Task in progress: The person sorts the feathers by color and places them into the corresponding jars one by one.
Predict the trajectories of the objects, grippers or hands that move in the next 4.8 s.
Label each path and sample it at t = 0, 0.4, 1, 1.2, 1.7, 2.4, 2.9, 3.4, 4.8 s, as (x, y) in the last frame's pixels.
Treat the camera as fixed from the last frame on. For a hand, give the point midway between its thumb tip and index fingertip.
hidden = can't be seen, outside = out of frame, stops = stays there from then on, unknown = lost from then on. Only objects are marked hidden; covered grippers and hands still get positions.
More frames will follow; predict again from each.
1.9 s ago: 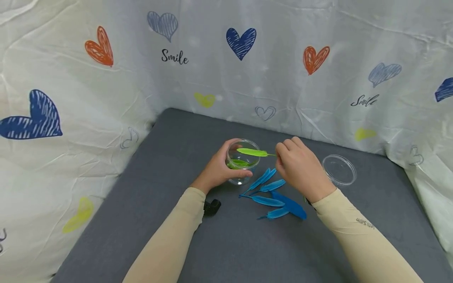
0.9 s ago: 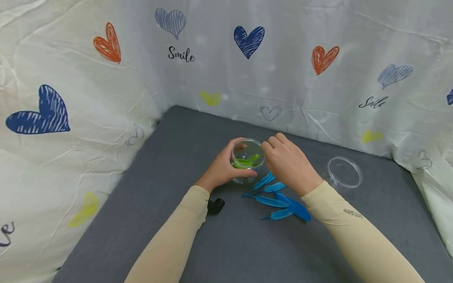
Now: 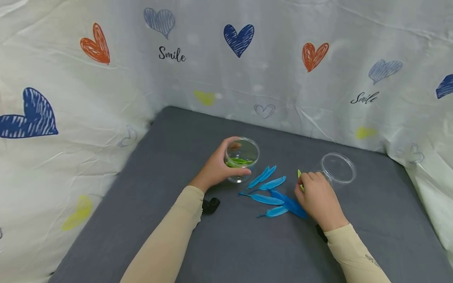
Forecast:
green feather: (300, 178) (302, 180) (300, 181) (296, 183) (295, 185) (297, 177) (292, 164) (262, 154) (242, 162)
right hand: (284, 184) (292, 191) (294, 198) (296, 200) (296, 201) (302, 194) (302, 179) (275, 162) (248, 157)

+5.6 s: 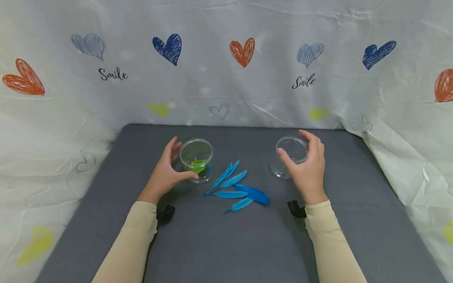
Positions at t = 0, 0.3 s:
right hand: (274, 141) (291, 141)

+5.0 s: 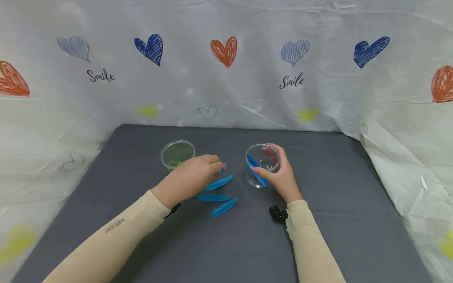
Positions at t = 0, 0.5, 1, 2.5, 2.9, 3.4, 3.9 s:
light blue feather: (213, 198) (213, 198) (214, 197) (215, 200) (218, 194) (227, 165) (241, 155)
left hand: (208, 173) (184, 194) (178, 196) (177, 196) (176, 191) (185, 161) (201, 148)

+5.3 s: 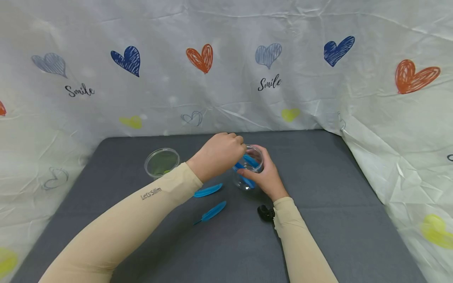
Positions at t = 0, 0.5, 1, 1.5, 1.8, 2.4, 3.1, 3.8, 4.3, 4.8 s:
left hand: (224, 152) (225, 152) (213, 148) (192, 166) (178, 181) (171, 198) (171, 197) (172, 199) (174, 201) (175, 202)

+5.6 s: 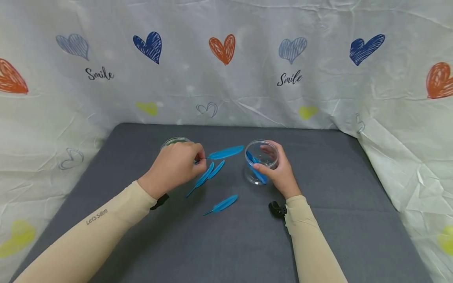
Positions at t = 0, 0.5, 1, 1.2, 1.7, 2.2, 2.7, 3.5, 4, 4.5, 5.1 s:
light blue feather: (226, 153) (240, 146) (252, 147) (256, 149) (261, 155) (263, 159) hidden hidden hidden hidden hidden
left hand: (187, 161) (200, 149) (214, 145) (218, 145) (232, 147) (239, 150) (228, 147) (180, 180) (174, 193) stops

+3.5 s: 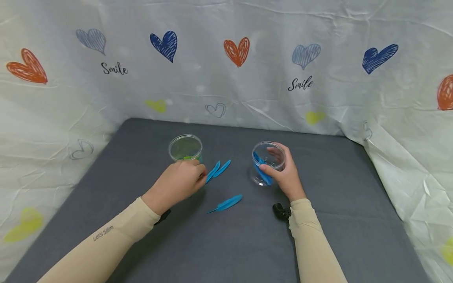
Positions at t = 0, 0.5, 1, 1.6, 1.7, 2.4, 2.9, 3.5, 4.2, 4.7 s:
light blue feather: (212, 173) (212, 173) (210, 175) (212, 177) (212, 177) (213, 179) (223, 167) (243, 149) (264, 154) (271, 157)
left hand: (189, 178) (182, 190) (180, 189) (181, 192) (180, 193) (179, 193) (183, 180) (201, 161) (224, 156) (235, 153)

